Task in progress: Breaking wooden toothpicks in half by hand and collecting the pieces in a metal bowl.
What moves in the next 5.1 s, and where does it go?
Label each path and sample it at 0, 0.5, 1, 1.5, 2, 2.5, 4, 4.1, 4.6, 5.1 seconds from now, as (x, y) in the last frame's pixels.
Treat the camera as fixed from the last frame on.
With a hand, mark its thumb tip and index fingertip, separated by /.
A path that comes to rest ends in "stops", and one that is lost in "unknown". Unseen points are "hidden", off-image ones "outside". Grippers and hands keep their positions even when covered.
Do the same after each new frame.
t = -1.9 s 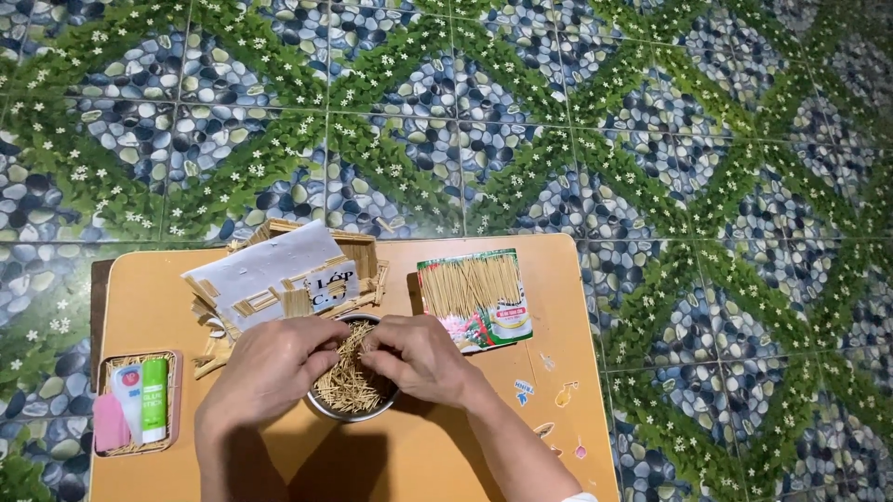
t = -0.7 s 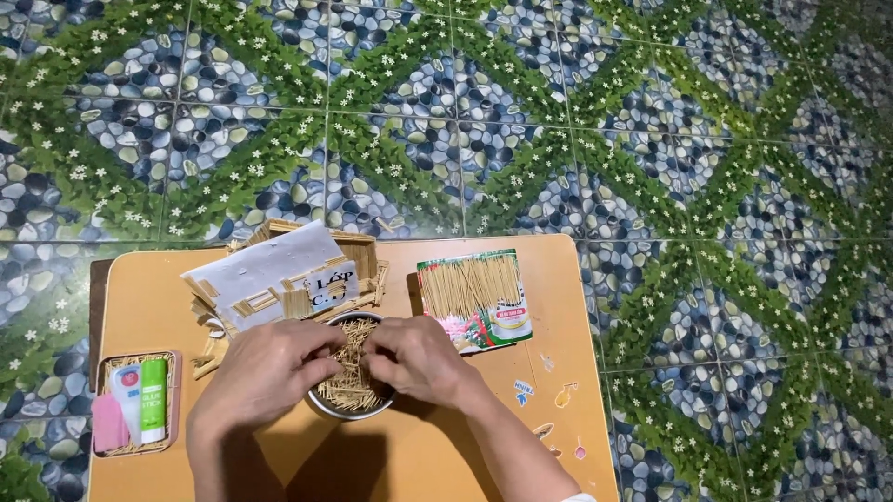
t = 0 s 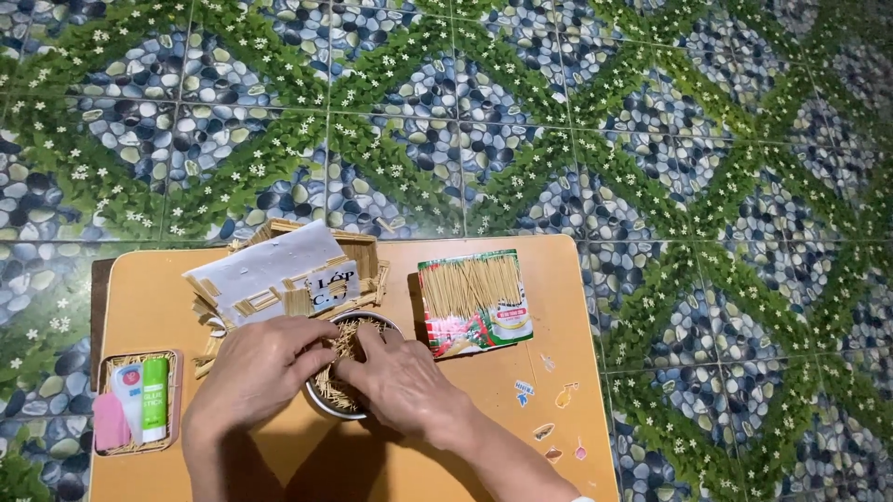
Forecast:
wooden toothpick: hidden hidden hidden hidden hidden hidden (331, 333) (331, 333) (345, 339) (365, 344)
left hand: (334, 350)/(337, 335) (330, 351)/(333, 333) (343, 355)/(356, 339) (348, 353)/(344, 370) (320, 346)/(333, 326) (320, 344)/(335, 324) (320, 341)/(339, 329) (319, 339)/(340, 322) (332, 346)/(346, 332) (349, 358)/(365, 336)
right hand: (360, 385)/(343, 359) (358, 359)/(369, 360) (376, 351)/(362, 343) (370, 343)/(361, 335) (366, 387)/(365, 382) (377, 399)/(361, 385) (356, 363)/(363, 368) (353, 362)/(350, 362) (365, 351)/(360, 355) (371, 341)/(367, 343)

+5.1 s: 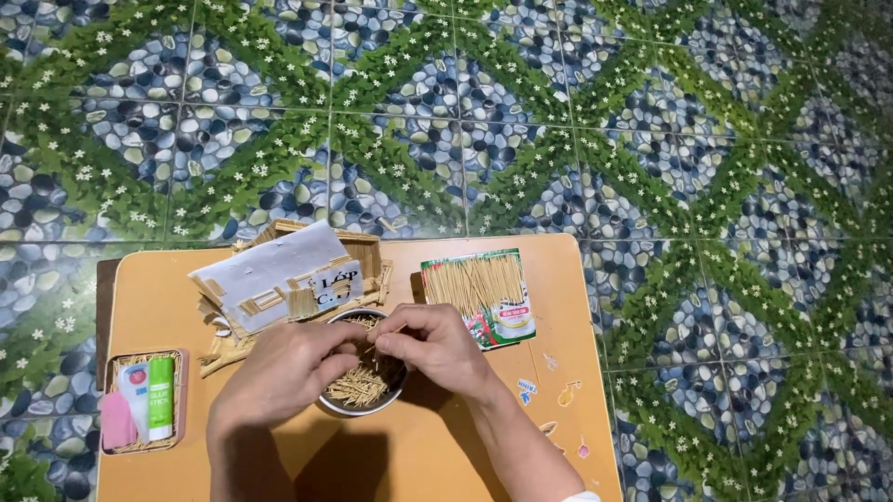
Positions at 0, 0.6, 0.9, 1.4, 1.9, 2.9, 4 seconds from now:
wooden toothpick: (371, 343) (372, 346) (363, 339) (417, 320) (453, 287) hidden hidden
left hand: (355, 357)/(371, 334) (358, 352)/(345, 365) (359, 354)/(359, 361) (361, 346)/(363, 351) (357, 336)/(359, 340) (355, 338)/(349, 347) (344, 334)/(346, 341)
right hand: (377, 340)/(373, 342) (380, 335)/(389, 344) (365, 348)/(357, 332) (420, 321)/(423, 315) (457, 284)/(461, 280) (396, 349)/(382, 335) (375, 395)/(372, 389)

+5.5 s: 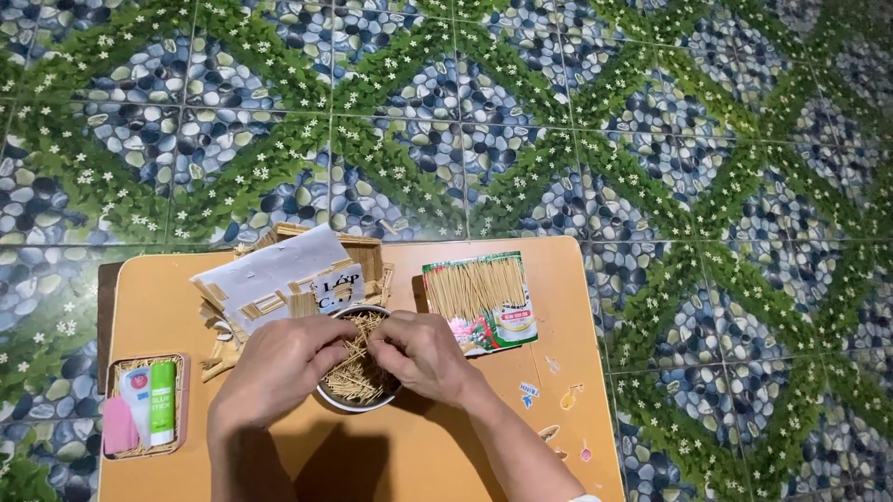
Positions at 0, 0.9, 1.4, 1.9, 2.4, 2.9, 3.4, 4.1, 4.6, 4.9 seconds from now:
wooden toothpick: (363, 335) (361, 339) (368, 347) (410, 334) (478, 296) hidden hidden hidden hidden hidden
wooden toothpick: hidden hidden hidden hidden hidden hidden hidden (379, 343) (433, 315) (470, 291)
left hand: (346, 348)/(358, 329) (352, 351)/(359, 349) (366, 354)/(349, 370) (363, 349)/(368, 349) (355, 341)/(359, 328) (342, 342)/(346, 338) (354, 357)/(358, 340) (370, 350)/(375, 346) (364, 350)/(367, 349) (361, 346)/(362, 346)
right hand: (374, 341)/(377, 350) (375, 343)/(366, 333) (374, 341)/(372, 338) (415, 324)/(414, 331) (488, 291)/(487, 306) (415, 335)/(408, 325) (378, 350)/(378, 350) (385, 339)/(384, 342) (446, 310)/(445, 313) (474, 290)/(473, 295)

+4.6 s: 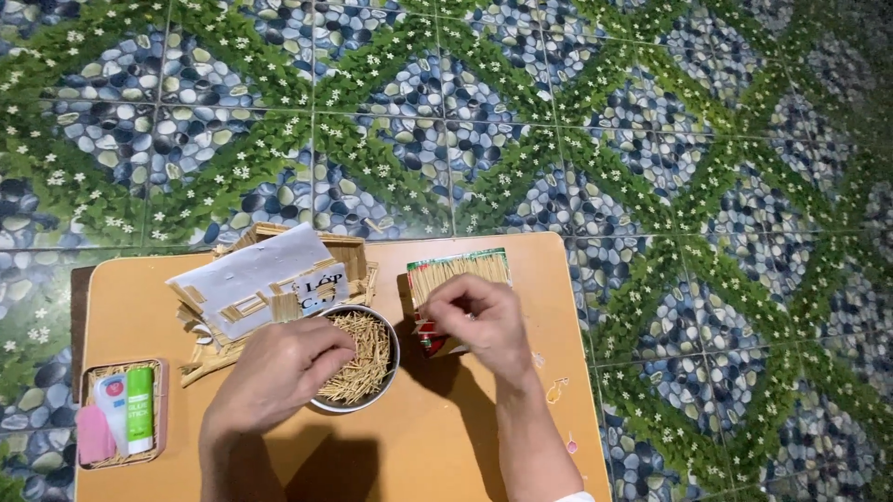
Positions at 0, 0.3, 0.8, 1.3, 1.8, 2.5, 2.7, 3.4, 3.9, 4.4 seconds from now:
wooden toothpick: (417, 314) (455, 289) hidden hidden hidden hidden hidden hidden hidden hidden
left hand: (348, 350)/(351, 350) (345, 347)/(347, 346) (324, 340)/(327, 338) (321, 338)/(320, 338) (324, 349)/(326, 345) (373, 386)/(384, 348) (372, 372)/(383, 339) (371, 374)/(371, 372) (369, 371)/(377, 362) (354, 383)/(350, 377)
right hand: (430, 308)/(429, 312) (458, 288)/(458, 293) (445, 297)/(445, 297) (364, 355)/(372, 360) (382, 353)/(370, 367) (408, 324)/(406, 322) (400, 333)/(405, 332) (396, 338)/(403, 337) (397, 339)/(405, 336) (385, 354)/(377, 340)

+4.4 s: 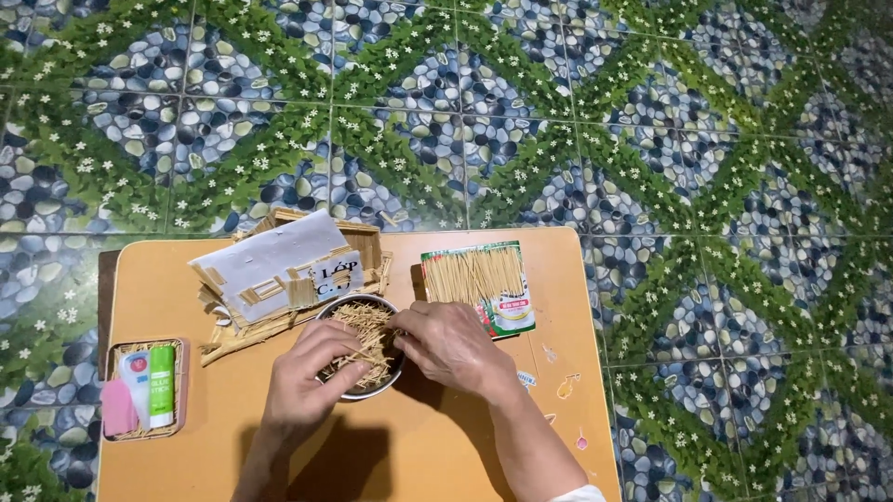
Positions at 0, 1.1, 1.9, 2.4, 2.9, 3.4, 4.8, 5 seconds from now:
wooden toothpick: (363, 358) (357, 340) (428, 314) (477, 292) hidden hidden hidden hidden
left hand: (368, 365)/(364, 359) (332, 349)/(347, 338) (353, 340)/(350, 333) (345, 340)/(344, 330) (341, 344)/(335, 341) (321, 341)/(323, 339) (326, 341)/(326, 321) (330, 343)/(330, 321)
right hand: (399, 338)/(392, 325) (376, 347)/(383, 354) (438, 313)/(446, 332) (490, 285)/(505, 304) (419, 321)/(420, 321) (370, 340)/(377, 344) (374, 329)/(394, 337) (373, 329)/(387, 336)

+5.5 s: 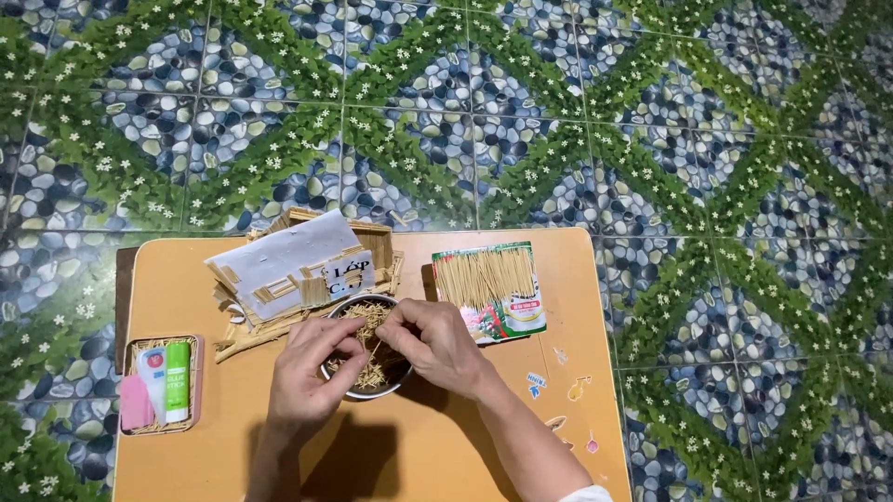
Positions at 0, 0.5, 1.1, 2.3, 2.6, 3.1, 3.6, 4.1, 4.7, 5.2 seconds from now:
round metal bowl of toothpick pieces: (367, 347) (367, 347) (367, 347) (369, 348) (369, 348) (367, 347) (368, 348) (371, 356) stops
left hand: (364, 355)/(364, 323) (367, 355)/(359, 320) (361, 357)/(357, 333) (392, 356)/(382, 338) (391, 373)/(388, 330) (397, 363)/(391, 338) (386, 362)/(385, 350) (390, 354)/(388, 346) (379, 353)/(380, 336) (345, 346)/(354, 317)
right hand: (378, 328)/(393, 341) (370, 335)/(369, 343) (378, 336)/(383, 344) (416, 323)/(420, 327) (416, 327)/(417, 328) (416, 330)/(415, 326) (415, 330)/(418, 330) (420, 330)/(415, 332) (414, 335)/(410, 333) (411, 338)/(404, 328)

